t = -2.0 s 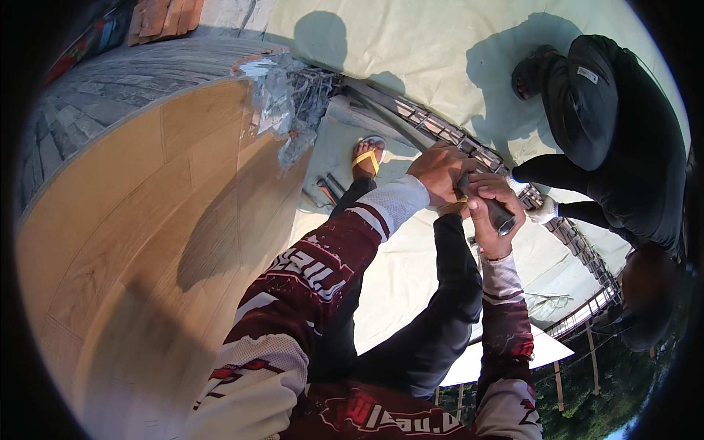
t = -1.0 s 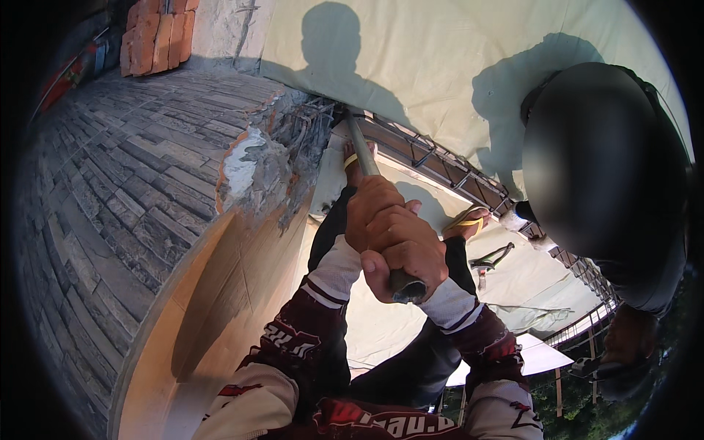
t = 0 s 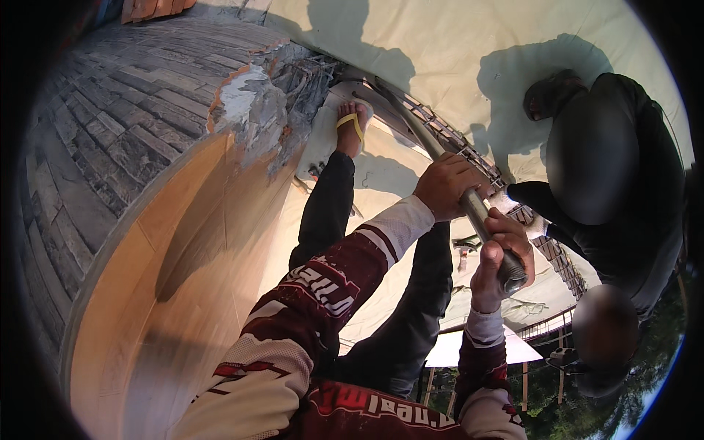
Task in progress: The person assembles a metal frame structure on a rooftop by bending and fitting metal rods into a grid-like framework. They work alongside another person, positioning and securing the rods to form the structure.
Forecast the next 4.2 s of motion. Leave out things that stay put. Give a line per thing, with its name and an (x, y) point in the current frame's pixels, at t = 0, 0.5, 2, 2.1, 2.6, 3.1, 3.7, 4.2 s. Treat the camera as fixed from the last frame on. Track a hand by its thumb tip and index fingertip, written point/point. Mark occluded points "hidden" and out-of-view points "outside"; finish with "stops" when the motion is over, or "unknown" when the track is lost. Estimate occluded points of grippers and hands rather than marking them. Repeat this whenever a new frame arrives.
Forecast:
long silver metal pipe: (426, 139) (420, 98) (407, 118) (408, 109) (429, 108) (422, 105) (364, 33) (440, 102)
left hand: (487, 194)/(474, 188) (496, 118)/(487, 111) (457, 157)/(458, 147) (462, 153)/(462, 142) (484, 157)/(481, 154) (487, 166)/(487, 146) outside (473, 105)/(455, 94)
right hand: (485, 242)/(498, 235) (535, 130)/(531, 127) (493, 164)/(493, 160) (513, 159)/(502, 159) (568, 160)/(547, 171) (518, 184)/(518, 162) outside (491, 60)/(484, 95)

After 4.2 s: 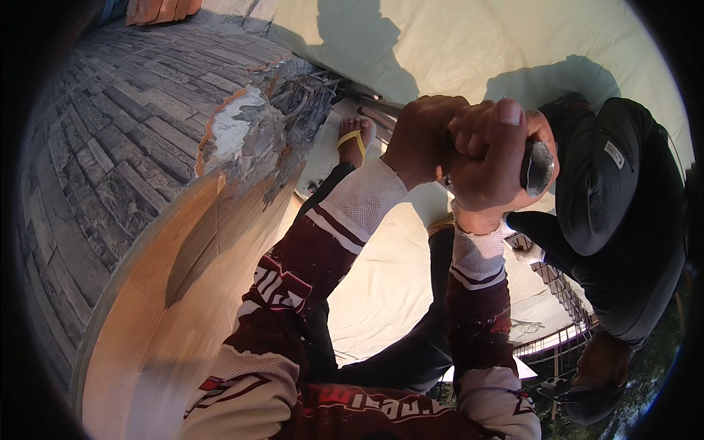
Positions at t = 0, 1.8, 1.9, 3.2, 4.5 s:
long silver metal pipe: (445, 141) (430, 173) (434, 173) (409, 155) (387, 99)
left hand: (479, 141)/(461, 129) (484, 227)/(484, 219) (490, 226)/(490, 220) (448, 216)/(448, 200) (391, 43)/(375, 57)
right hand: (505, 103)/(493, 142) (522, 269)/(510, 268) (529, 271)/(516, 269) (444, 252)/(456, 250) (189, 21)/(212, 14)

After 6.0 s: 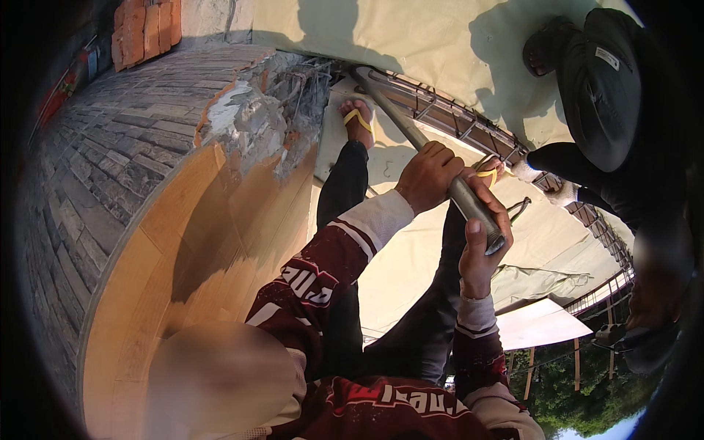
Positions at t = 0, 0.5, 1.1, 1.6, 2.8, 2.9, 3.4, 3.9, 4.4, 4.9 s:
long silver metal pipe: (414, 135) (372, 151) (410, 150) (415, 151) (398, 166) (403, 165) (431, 151) (444, 146) (406, 144) (436, 147)
left hand: (462, 178)/(455, 171) (406, 197)/(408, 178) (402, 128)/(416, 144) (413, 121)/(418, 131) (394, 136)/(399, 147) (397, 141)/(401, 152) (420, 132)/(432, 143) (437, 128)/(449, 143) (390, 121)/(407, 134) (432, 129)/(440, 148)
right hand: (475, 214)/(479, 196) (427, 274)/(409, 202) (447, 270)/(448, 230) (456, 244)/(453, 211) (427, 258)/(434, 219) (434, 259)/(441, 218) (477, 237)/(476, 193) (494, 224)/(487, 181) (443, 232)/(443, 183) (479, 222)/(471, 188)

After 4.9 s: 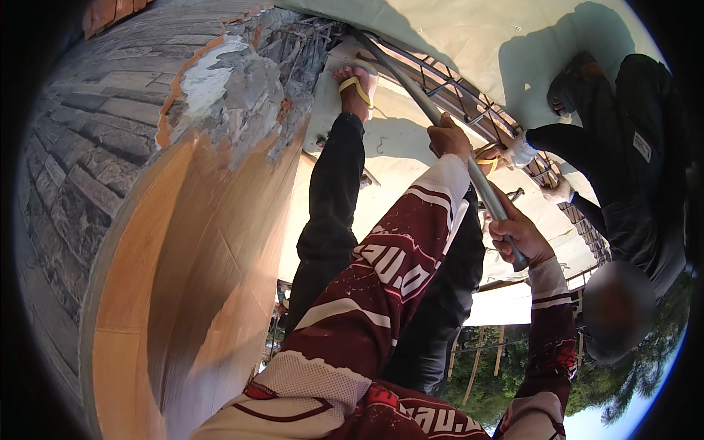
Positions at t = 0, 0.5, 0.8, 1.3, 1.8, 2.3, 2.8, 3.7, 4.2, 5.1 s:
long silver metal pipe: (451, 134) (434, 133) (422, 133) (376, 144) (341, 114) (320, 137) (316, 133) (328, 111) (351, 130) (303, 86)
left hand: (444, 112)/(449, 132) (427, 110)/(436, 129) (411, 102)/(422, 122) (393, 147)/(382, 159) (340, 106)/(358, 119) (333, 170)/(305, 161) (329, 145)/(321, 152) (307, 210)/(299, 181) (359, 160)/(356, 146) (303, 94)/(289, 86)
right hand: (495, 227)/(486, 185) (473, 234)/(469, 190) (452, 235)/(456, 185) (378, 236)/(388, 200) (309, 199)/(342, 164) (284, 235)/(315, 199) (282, 228)/(315, 179) (292, 129)/(303, 126) (321, 213)/(354, 167) (213, 132)/(229, 103)

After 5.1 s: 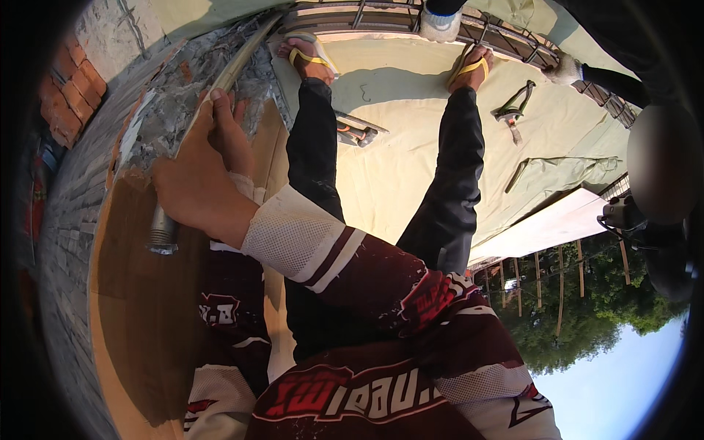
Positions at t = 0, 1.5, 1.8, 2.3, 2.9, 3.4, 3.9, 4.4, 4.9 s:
long silver metal pipe: (223, 86) (203, 80) (202, 82) (225, 84) (266, 79) (331, 129) (412, 186) (486, 172) (435, 48)
left hand: (216, 94)/(219, 92) (206, 73)/(206, 74) (214, 68)/(212, 75) (243, 84)/(229, 70) (346, 113)/(343, 99) (417, 200)/(421, 186) (444, 191)/(440, 187) (507, 179)/(508, 165) (456, 313)/(461, 299)
right hand: (173, 158)/(180, 131) (132, 150)/(149, 123) (137, 144)/(152, 115) (168, 157)/(189, 122) (347, 183)/(340, 149) (432, 287)/(429, 222) (498, 324)/(501, 274) (527, 250)/(535, 244) (493, 132)/(499, 125)

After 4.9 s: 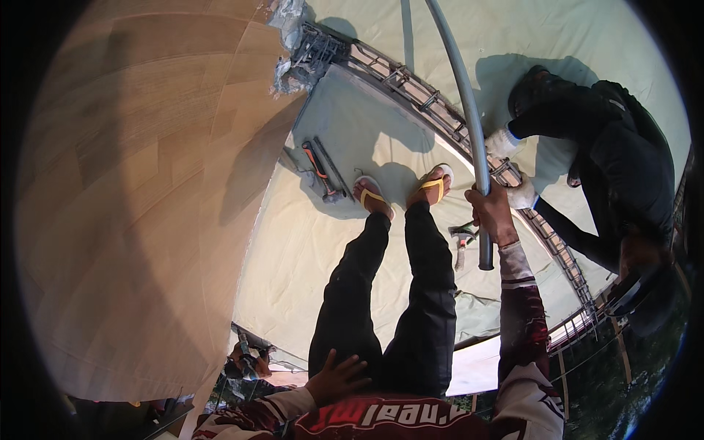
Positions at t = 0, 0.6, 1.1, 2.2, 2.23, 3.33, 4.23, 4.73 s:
long silver metal pipe: (466, 93) (435, 18) (431, 9) (442, 11) (441, 9) (419, 2) stops
long steel rebar cage: (515, 187) (515, 187) (515, 187) (445, 106) (444, 107) (455, 115) (471, 142) (470, 136)
left hand: (355, 392)/(367, 378) (362, 307)/(364, 293) (368, 164)/(368, 153) (341, 66)/(352, 66) (341, 66)/(352, 66) (350, 58)/(358, 66) (358, 68)/(354, 72) (356, 70)/(350, 72)
right hand: (469, 194)/(474, 193) (446, 72)/(449, 76) (445, 52)/(448, 54) (463, 46)/(472, 38) (463, 46)/(472, 38) (381, 81)/(374, 68) (404, 90)/(416, 99) (403, 90)/(415, 98)

